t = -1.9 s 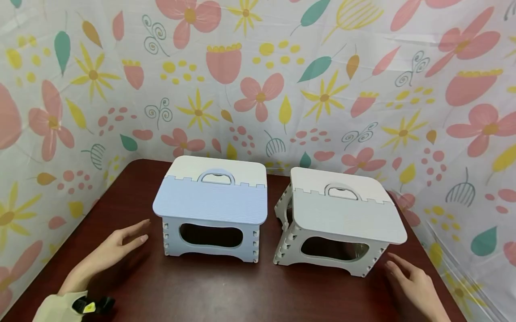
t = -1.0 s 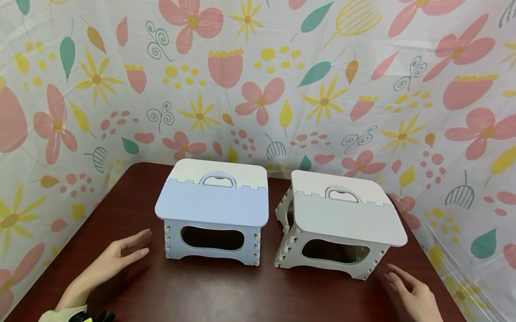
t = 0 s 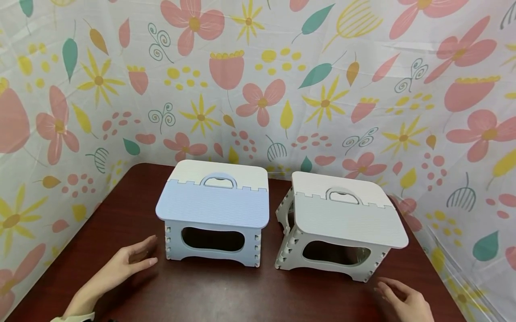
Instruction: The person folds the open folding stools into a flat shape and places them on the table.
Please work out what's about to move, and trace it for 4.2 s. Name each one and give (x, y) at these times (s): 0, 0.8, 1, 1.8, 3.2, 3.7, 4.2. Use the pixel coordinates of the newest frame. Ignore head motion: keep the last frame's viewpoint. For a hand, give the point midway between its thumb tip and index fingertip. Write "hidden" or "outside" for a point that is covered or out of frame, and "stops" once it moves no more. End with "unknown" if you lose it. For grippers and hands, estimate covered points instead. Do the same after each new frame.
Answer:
right hand: (387, 281) (365, 284) (362, 286) (353, 286) (332, 288) (325, 287) (318, 287)

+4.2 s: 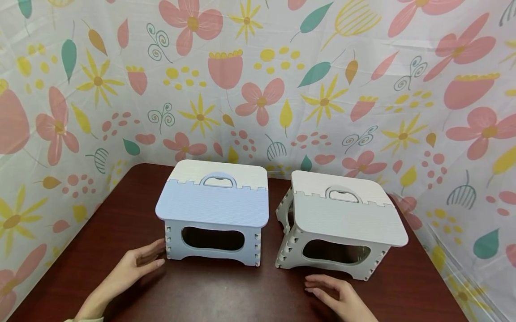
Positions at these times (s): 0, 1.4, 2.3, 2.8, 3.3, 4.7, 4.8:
left hand: (173, 249) (177, 247) (181, 246) (183, 245) (183, 244) (188, 244) (188, 244)
right hand: (318, 285) (297, 275) (282, 268) (277, 262) (273, 262) (266, 254) (265, 254)

